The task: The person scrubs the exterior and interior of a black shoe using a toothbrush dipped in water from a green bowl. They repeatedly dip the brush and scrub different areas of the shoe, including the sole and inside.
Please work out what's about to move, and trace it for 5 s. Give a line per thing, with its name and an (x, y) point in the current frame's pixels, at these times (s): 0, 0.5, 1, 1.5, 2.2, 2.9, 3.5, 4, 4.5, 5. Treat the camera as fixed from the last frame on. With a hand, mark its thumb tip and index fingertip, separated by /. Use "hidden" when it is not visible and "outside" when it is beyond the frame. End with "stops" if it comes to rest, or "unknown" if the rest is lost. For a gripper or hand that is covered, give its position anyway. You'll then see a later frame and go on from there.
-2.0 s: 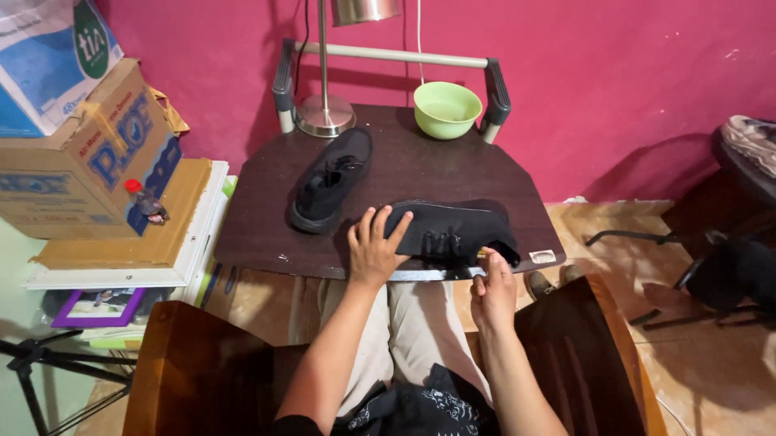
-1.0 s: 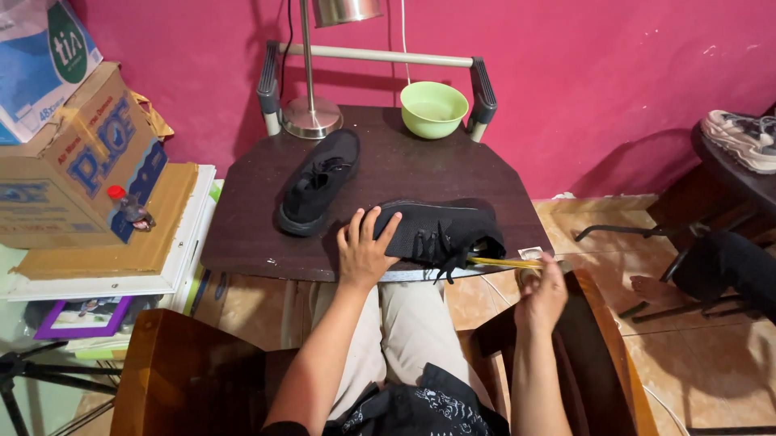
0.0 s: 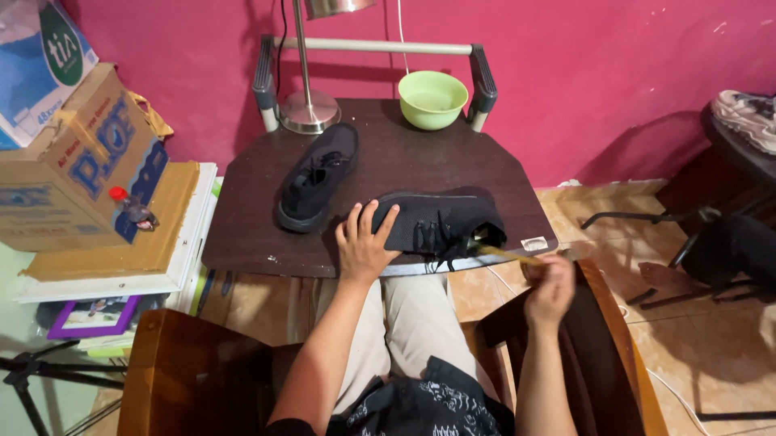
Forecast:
yellow toothbrush: (509, 254) (529, 253) (491, 242) (496, 245) (498, 241) (513, 245) (496, 247) (489, 244) stops
right hand: (561, 265)/(546, 259) (559, 270)/(547, 271) (499, 257)/(502, 247) (520, 256)/(512, 249) (524, 263)/(516, 253) (517, 267)/(512, 259) (498, 269)/(498, 256) (491, 265)/(491, 251) (488, 266)/(487, 250) (492, 274)/(490, 254)

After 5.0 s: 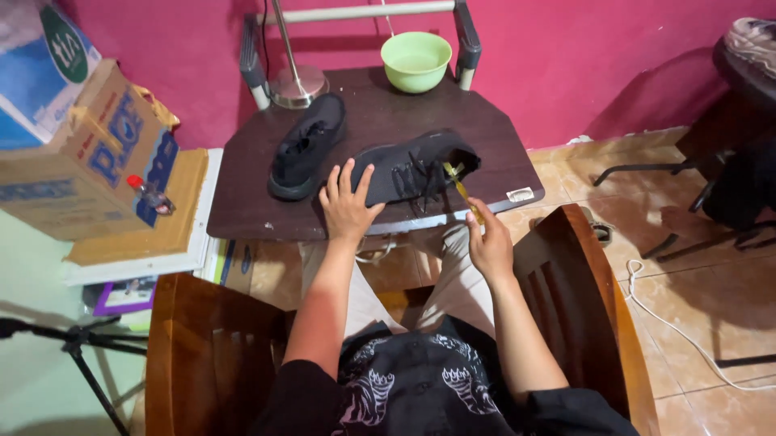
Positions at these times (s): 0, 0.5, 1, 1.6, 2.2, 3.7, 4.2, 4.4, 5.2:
right hand: (470, 218)/(467, 200) (469, 219)/(469, 201) (464, 223)/(467, 203) (455, 226)/(461, 204) (452, 224)/(458, 202) (445, 231)/(452, 206) (447, 230)/(453, 204) (447, 229)/(454, 203) (500, 190)/(487, 185)

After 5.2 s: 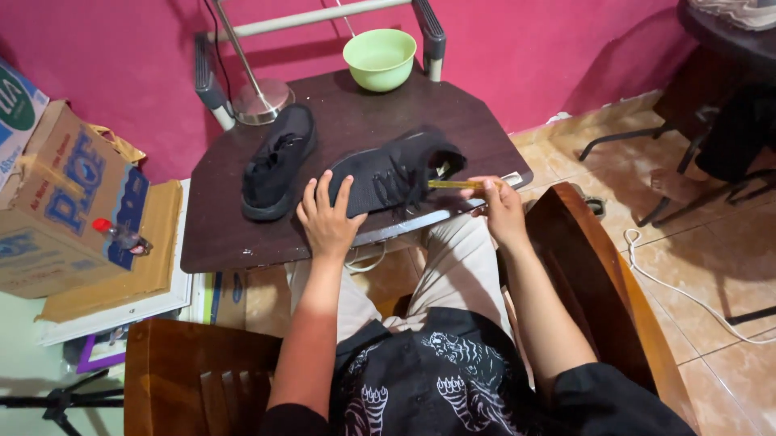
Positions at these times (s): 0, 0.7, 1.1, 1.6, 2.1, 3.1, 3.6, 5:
yellow toothbrush: (458, 185) (461, 183) (451, 192) (463, 187) (456, 199) (447, 204) stops
right hand: (487, 182)/(472, 179) (493, 182)/(471, 181) (483, 181)/(458, 184) (490, 189)/(465, 188) (480, 195)/(457, 191) (467, 206)/(446, 201) (467, 206)/(445, 201) (472, 208)/(451, 208)

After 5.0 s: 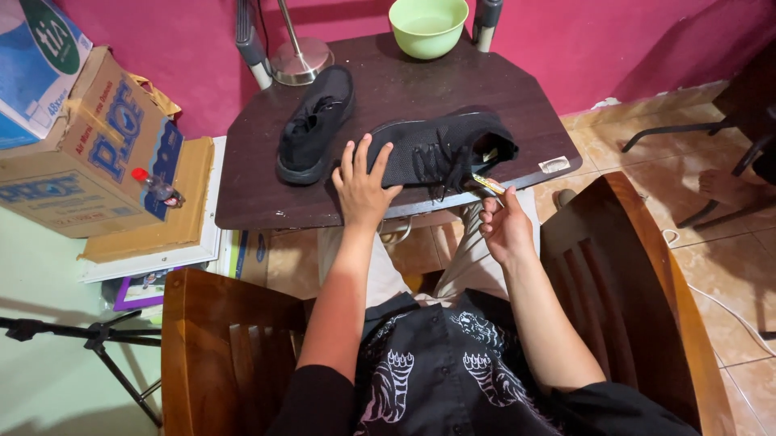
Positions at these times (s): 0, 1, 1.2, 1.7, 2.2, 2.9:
yellow toothbrush: (487, 187) (489, 185) (489, 186) (492, 184) (496, 176) (536, 163)
right hand: (513, 188)/(490, 186) (512, 190)/(490, 188) (512, 191)/(491, 188) (516, 192)/(494, 186) (533, 183)/(509, 176) (594, 184)/(576, 173)

